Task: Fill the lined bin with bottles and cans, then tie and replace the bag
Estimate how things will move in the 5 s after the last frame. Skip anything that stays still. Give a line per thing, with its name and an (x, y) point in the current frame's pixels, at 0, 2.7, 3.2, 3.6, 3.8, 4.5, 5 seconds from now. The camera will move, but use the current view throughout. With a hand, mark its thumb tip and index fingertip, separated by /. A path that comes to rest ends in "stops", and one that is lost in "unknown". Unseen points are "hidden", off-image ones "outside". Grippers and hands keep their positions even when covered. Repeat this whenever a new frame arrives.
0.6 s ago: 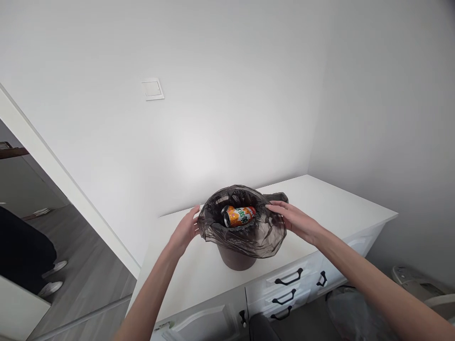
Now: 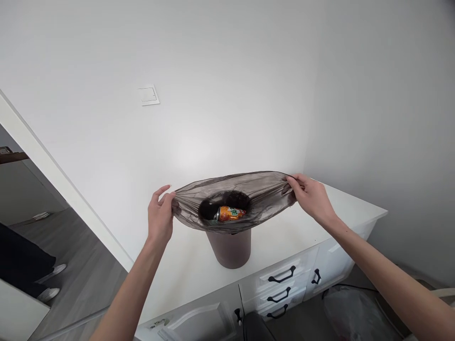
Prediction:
filled dark translucent trash bag: (229, 204) (222, 205) (223, 198) (197, 187) (170, 212) outside outside
left hand: (178, 194)/(172, 187) (199, 170)/(201, 177) (191, 164)/(189, 165) unknown
right hand: (285, 178)/(284, 187) (228, 165)/(232, 172) (230, 146)/(229, 153) (205, 80)/(205, 100) (182, 85)/(185, 104) (150, 315)/(156, 276) (185, 267)/(175, 286)

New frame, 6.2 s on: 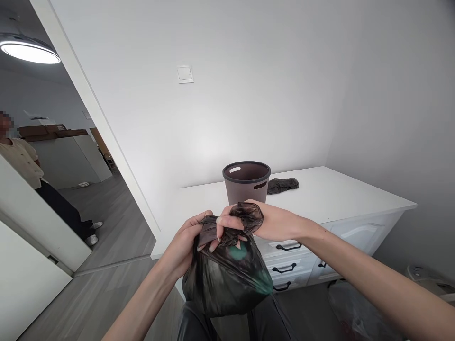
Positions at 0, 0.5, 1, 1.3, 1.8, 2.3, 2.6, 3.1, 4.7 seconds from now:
filled dark translucent trash bag: (227, 272) (226, 256) (231, 258) (228, 255) (231, 239) (233, 249) (234, 250) (239, 261) (320, 194)
left hand: (215, 230)/(214, 232) (215, 226)/(209, 231) (209, 204)/(225, 207) (221, 196)/(224, 209) (216, 198)/(220, 203) (212, 214)/(211, 212) (204, 219)/(206, 216) (210, 222)/(205, 231) (211, 211)/(211, 216)
right hand: (218, 223)/(221, 246) (241, 219)/(229, 217) (236, 204)/(228, 211) (231, 205)/(226, 213) (234, 212)/(225, 219) (251, 236)/(254, 244) (256, 247)/(264, 257) (257, 234)/(270, 243) (338, 181)/(350, 193)

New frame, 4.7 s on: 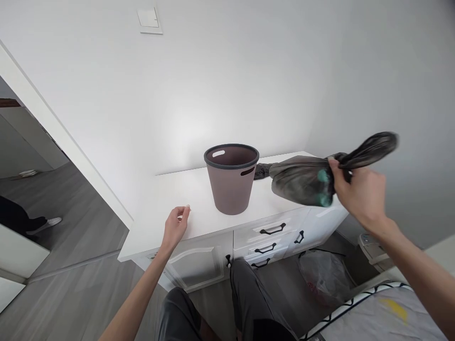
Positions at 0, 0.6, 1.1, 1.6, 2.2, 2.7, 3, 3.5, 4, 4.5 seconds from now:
filled dark translucent trash bag: (307, 182) (292, 177) stops
empty dark plastic bin liner: (264, 170) (264, 170) (264, 170) (264, 170) (264, 170) (264, 170) (264, 170) (264, 170) (249, 184) (248, 215)
left hand: (189, 205)/(190, 210) (183, 210)/(183, 215) (184, 212)/(183, 215) (185, 213)/(184, 217) (185, 213)/(185, 217) (185, 212)/(184, 217) (184, 212)/(183, 218) (184, 213)/(183, 219) (184, 214)/(183, 220) (218, 216)/(216, 204)
right hand: (328, 167)/(339, 181) (276, 180)/(279, 185) (259, 210)/(263, 199) (258, 213)/(259, 201) (247, 206)/(249, 197) (236, 194)/(239, 186) (240, 184)/(243, 180) (241, 187)/(245, 183) (242, 212)/(242, 205) (264, 212)/(248, 209)

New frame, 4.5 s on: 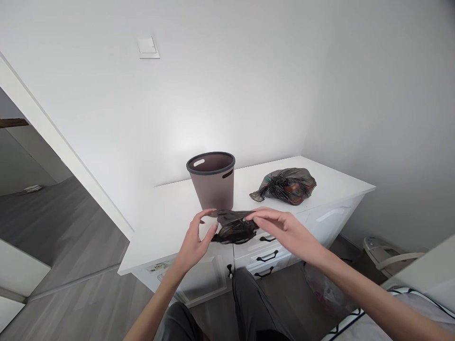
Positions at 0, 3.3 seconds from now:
empty dark plastic bin liner: (233, 227) (202, 251)
left hand: (214, 226)/(213, 214) (185, 253)/(186, 241)
right hand: (256, 221)/(242, 219) (250, 222)/(244, 198)

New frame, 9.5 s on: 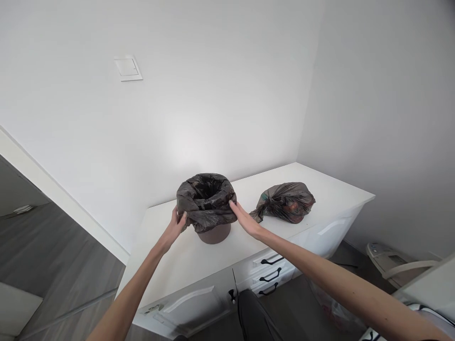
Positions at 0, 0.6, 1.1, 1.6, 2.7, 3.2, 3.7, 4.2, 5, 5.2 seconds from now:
mauve plastic waste bin: (210, 217) (210, 217) (210, 217) (210, 217) (216, 202) (250, 184) (254, 181) stops
empty dark plastic bin liner: (207, 200) (207, 206) (206, 209) (204, 208) (212, 187) (247, 172) (253, 171) stops
left hand: (189, 214)/(183, 204) (183, 252)/(173, 237) (179, 256)/(175, 246) (178, 258)/(175, 247) (177, 258)/(175, 247) (177, 258)/(175, 247) (178, 260)/(176, 248) stops
right hand: (233, 202)/(226, 196) (237, 217)/(232, 196) (198, 201)/(199, 201) (193, 207)/(195, 203) (215, 192)/(216, 186) (244, 173)/(246, 166) (229, 203)/(228, 188) (228, 239)/(231, 225) (228, 242)/(231, 227) (230, 246)/(233, 230)

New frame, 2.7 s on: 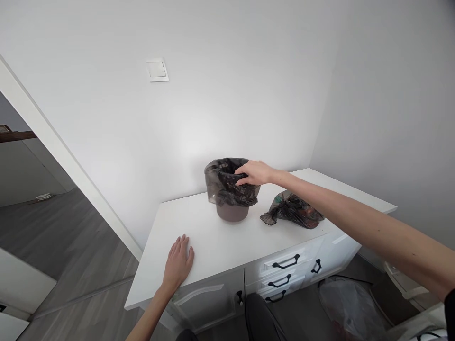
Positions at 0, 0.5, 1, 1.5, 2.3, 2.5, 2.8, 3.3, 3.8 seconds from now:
mauve plastic waste bin: (232, 197) (264, 183) (269, 181) stops
empty dark plastic bin liner: (232, 182) (263, 171) (269, 170) stops
right hand: (235, 187)/(235, 182) (260, 172)/(262, 165) (244, 200)/(243, 186) (241, 235)/(244, 222) (241, 238)/(244, 225) (244, 242)/(246, 228) (253, 249)/(251, 234) (276, 254)/(269, 239) (306, 210)/(306, 196)

